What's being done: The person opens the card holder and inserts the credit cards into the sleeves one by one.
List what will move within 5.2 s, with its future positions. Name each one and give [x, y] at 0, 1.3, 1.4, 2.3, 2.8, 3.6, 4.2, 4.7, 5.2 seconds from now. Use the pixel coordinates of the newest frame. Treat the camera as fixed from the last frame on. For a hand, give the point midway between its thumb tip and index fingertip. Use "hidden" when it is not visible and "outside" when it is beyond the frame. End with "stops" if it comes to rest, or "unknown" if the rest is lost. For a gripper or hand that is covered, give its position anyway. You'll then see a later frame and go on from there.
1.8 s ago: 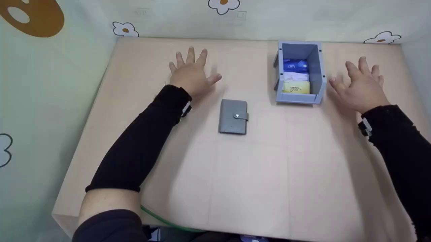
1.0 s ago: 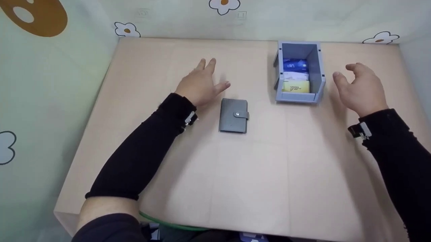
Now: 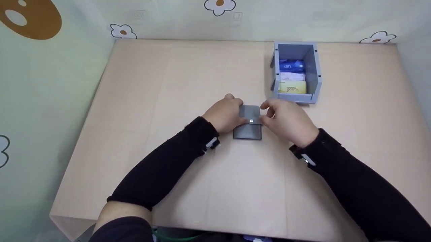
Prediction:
left hand: [243, 115] [244, 117] [244, 117] [262, 132] [262, 129] [240, 117] [224, 112] [226, 111] [229, 117]
right hand: [259, 115] [253, 124] [254, 124] [268, 122] [270, 124] [274, 123] stops

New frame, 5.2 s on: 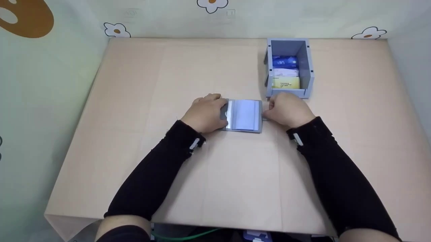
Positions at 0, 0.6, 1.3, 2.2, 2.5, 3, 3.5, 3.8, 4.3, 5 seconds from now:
gold credit card: [286, 83] [286, 83] [279, 82] [278, 82] [278, 81] [283, 64] [257, 74] [239, 90] [228, 100] [225, 109]
left hand: [224, 113] [224, 113] [224, 113] [223, 113] [223, 113] [225, 110] [230, 96] [230, 88] [222, 92] [221, 101]
right hand: [267, 116] [280, 83] [278, 80] [277, 81] [277, 79] [286, 63] [263, 73] [246, 89] [248, 104] [248, 117]

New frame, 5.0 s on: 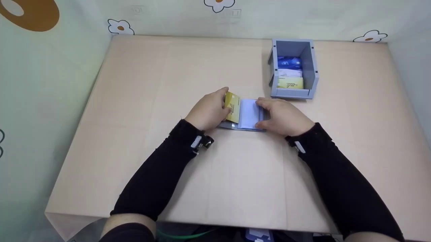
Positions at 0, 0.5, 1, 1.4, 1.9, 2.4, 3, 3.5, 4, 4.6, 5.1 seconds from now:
gold credit card: [232, 108] [233, 110] [234, 112] [236, 112] [239, 112] [244, 113] [247, 114] stops
left hand: [226, 99] [228, 102] [229, 104] [231, 104] [233, 107] [236, 115] [238, 111] [240, 116] [240, 124] [243, 121] [247, 119]

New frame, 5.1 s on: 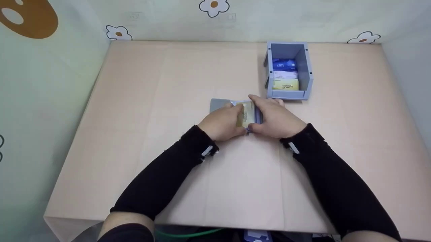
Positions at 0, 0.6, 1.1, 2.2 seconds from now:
gold credit card: [246, 115] [246, 110] [236, 107] [227, 114]
left hand: [243, 121] [246, 116] [236, 110] [220, 111]
right hand: [247, 112] [253, 103] stops

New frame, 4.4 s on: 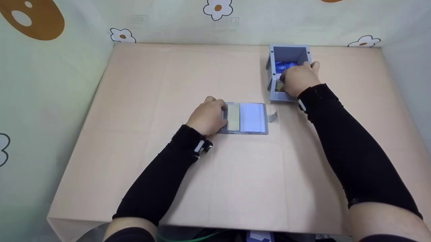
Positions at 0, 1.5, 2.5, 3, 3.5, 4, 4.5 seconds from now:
gold credit card: [281, 86] [283, 80] [266, 93] [253, 110] [249, 114] stops
right hand: [278, 87] [284, 78] [266, 83] [252, 100] [247, 105] stops

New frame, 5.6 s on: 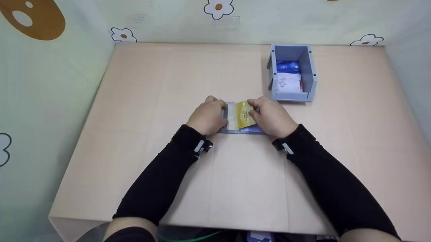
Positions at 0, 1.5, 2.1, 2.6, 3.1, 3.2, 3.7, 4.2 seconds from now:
gold credit card: [246, 114] [238, 115] [235, 115] [232, 116] stops
right hand: [246, 108] [238, 122] [236, 126] [235, 126] [234, 126] [233, 126] [234, 122] [246, 111]

